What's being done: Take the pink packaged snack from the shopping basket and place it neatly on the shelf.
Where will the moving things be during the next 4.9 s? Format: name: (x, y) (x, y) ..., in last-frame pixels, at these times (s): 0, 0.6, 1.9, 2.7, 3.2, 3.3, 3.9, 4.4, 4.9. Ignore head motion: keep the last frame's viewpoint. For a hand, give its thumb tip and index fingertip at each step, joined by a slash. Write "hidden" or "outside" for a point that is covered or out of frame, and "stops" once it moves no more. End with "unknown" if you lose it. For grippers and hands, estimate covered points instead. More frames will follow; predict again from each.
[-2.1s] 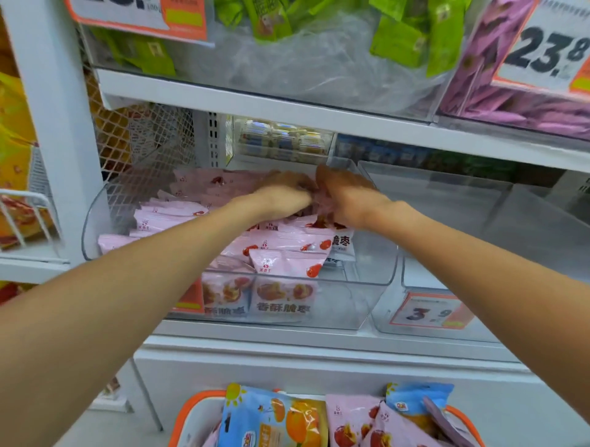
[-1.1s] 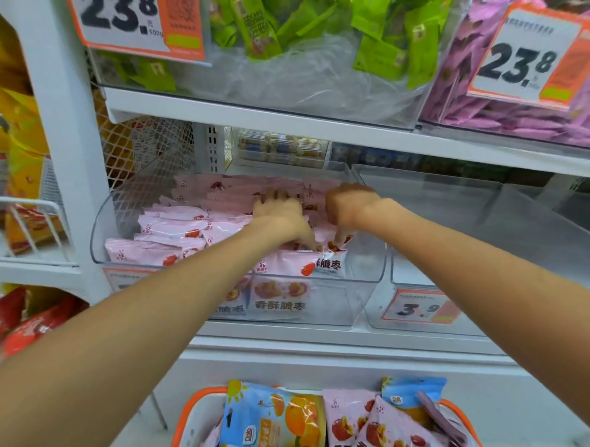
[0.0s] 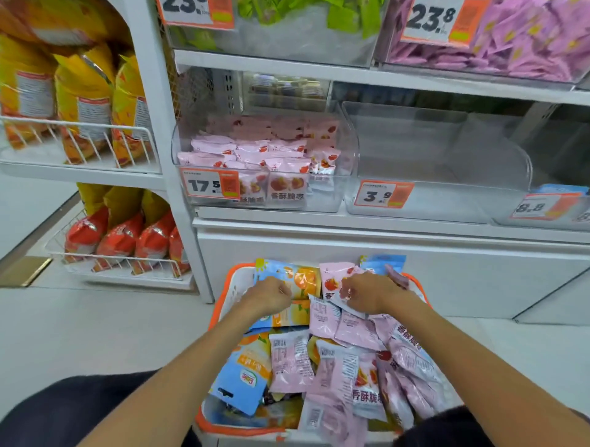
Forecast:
pink jujube snack packet: (348, 297) (348, 299) (333, 260) (323, 259) (320, 236) (326, 223) (337, 126) (325, 157) (323, 165)
pink jujube snack packet: (324, 318) (317, 321) (283, 313) (303, 251) (298, 234) (302, 221) hidden hidden hidden
left hand: (286, 300)/(292, 301) (310, 311)/(309, 310) (279, 327)/(274, 312) (304, 252)/(307, 256) (315, 252)/(315, 228) (321, 239)/(321, 211) (315, 148)/(310, 145) (304, 154)/(301, 133) (307, 157)/(304, 134)
right hand: (347, 297)/(340, 294) (353, 293)/(357, 277) (345, 262)/(340, 260) (324, 257)/(329, 238) (316, 230)/(321, 200) (326, 223)/(327, 189) (337, 123)/(340, 102) (327, 156)/(331, 139) (323, 163)/(315, 141)

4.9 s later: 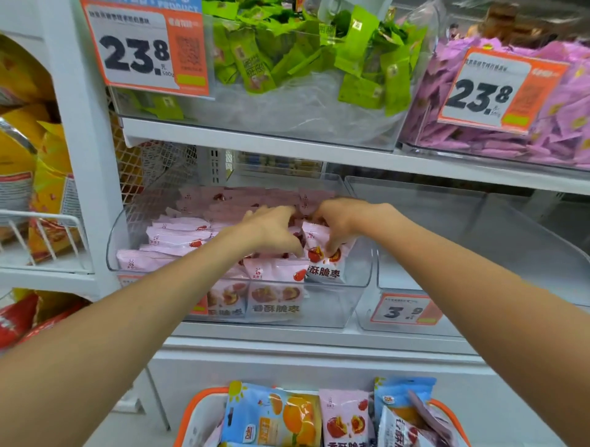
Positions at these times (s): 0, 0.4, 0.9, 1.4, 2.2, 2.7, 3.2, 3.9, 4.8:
pink jujube snack packet: (324, 253) (331, 252) (342, 258) (328, 257) stops
left hand: (305, 249)/(301, 215) (325, 260)/(306, 238) (342, 262)/(308, 238) (326, 260)/(301, 233) (325, 263)/(307, 235) (317, 258)/(298, 231) (320, 254)/(299, 237) (294, 379)/(299, 376) outside
right hand: (326, 256)/(315, 225) (338, 228)/(327, 222) (330, 231)/(322, 222) (340, 218)/(333, 220) (337, 274)/(348, 248) (331, 257)/(320, 222) (338, 228)/(329, 222) (352, 390)/(347, 388) outside

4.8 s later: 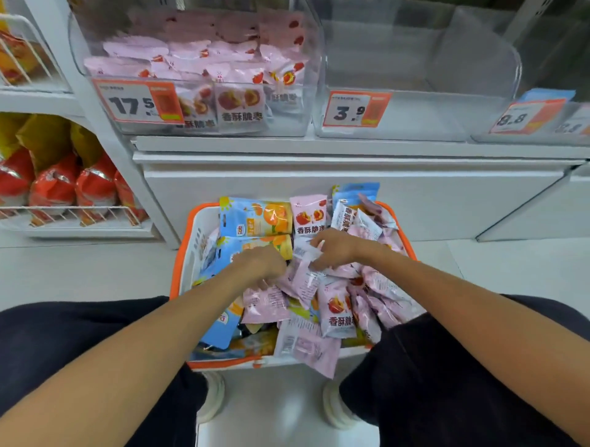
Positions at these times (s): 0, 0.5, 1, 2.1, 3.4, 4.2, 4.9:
pink jujube snack packet: (302, 275) (268, 268) (230, 268) (260, 253) (263, 98) hidden hidden
pink jujube snack packet: (265, 304) (265, 304) (265, 304) (281, 218) (290, 116) (280, 41) (292, 73)
left hand: (276, 267)/(272, 277) (275, 248)/(278, 266) (237, 261)/(241, 263) (255, 238)/(263, 240) (286, 123)/(284, 95) (249, 64)/(244, 58) (250, 70)/(247, 62)
right hand: (307, 265)/(312, 243) (299, 280)/(284, 270) (249, 242)/(253, 251) (300, 232)/(305, 229) (295, 113)/(296, 105) (287, 37)/(303, 29) (292, 77)/(286, 57)

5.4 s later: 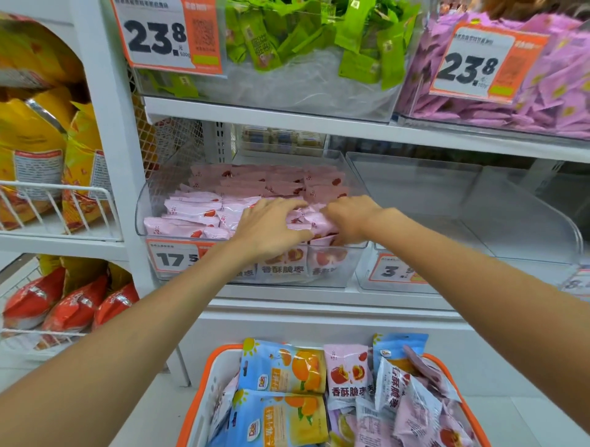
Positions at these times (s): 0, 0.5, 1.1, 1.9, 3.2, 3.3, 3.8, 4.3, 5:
pink jujube snack packet: hidden hidden hidden hidden outside outside outside outside (241, 426)
pink jujube snack packet: hidden hidden hidden hidden hidden hidden outside (340, 429) (307, 399)
left hand: (314, 227)/(309, 199) (316, 225)/(310, 233) (329, 233)/(317, 236) (322, 214)/(311, 218) outside outside outside (327, 406)/(323, 423) (239, 406)/(236, 403)
right hand: (327, 244)/(326, 219) (332, 237)/(329, 223) (334, 213)/(336, 209) (336, 231)/(338, 225) outside outside outside/(376, 438) (353, 430)/(338, 428) (327, 436)/(310, 376)

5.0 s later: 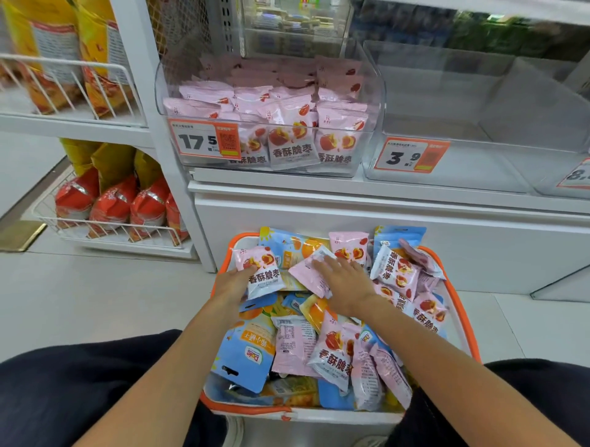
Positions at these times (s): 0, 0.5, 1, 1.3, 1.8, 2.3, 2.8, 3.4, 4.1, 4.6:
pink jujube snack packet: (260, 270) (277, 261) (305, 252) hidden hidden hidden hidden hidden hidden hidden
pink jujube snack packet: (313, 270) (343, 246) (326, 234) (337, 203) (374, 69) (348, 105) (388, 91) (399, 86) (397, 83) (329, 73)
left hand: (257, 268)/(255, 268) (274, 256)/(276, 259) (303, 229)/(316, 234) (336, 216)/(334, 198) (313, 117)/(321, 107) (322, 94)/(309, 67) (340, 113)/(342, 86) (344, 135)/(339, 118) (349, 129)/(340, 124) (234, 83)/(241, 74)
right hand: (329, 295)/(316, 254) (351, 241)/(348, 250) (325, 236)/(326, 233) (330, 204)/(338, 194) (365, 82)/(370, 74) (342, 109)/(363, 103) (382, 102)/(385, 88) (393, 95)/(398, 80) (393, 94)/(399, 80) (328, 88)/(326, 74)

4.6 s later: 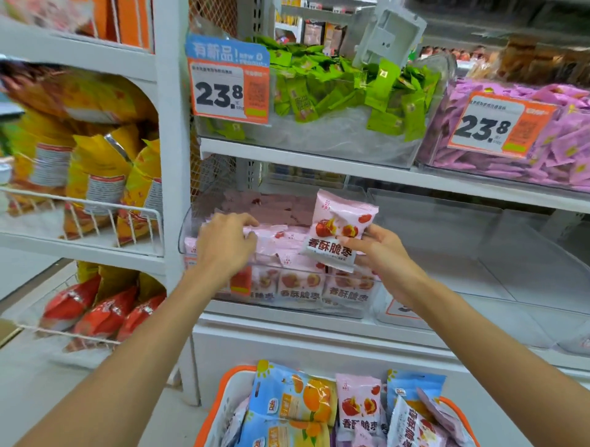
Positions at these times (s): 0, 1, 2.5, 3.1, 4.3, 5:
pink jujube snack packet: (339, 230) (241, 194) stops
pink jujube snack packet: outside outside outside outside (295, 443) (275, 326)
pink jujube snack packet: outside outside outside outside outside (306, 344)
left hand: (252, 229)/(259, 220) (238, 230)/(241, 231) (235, 253)/(246, 246) outside (295, 417)/outside (303, 335)/(299, 330)
right hand: (338, 242)/(336, 229) (240, 192)/(246, 197) (276, 269)/(265, 266) outside outside/(341, 430) (303, 357)/(331, 303)

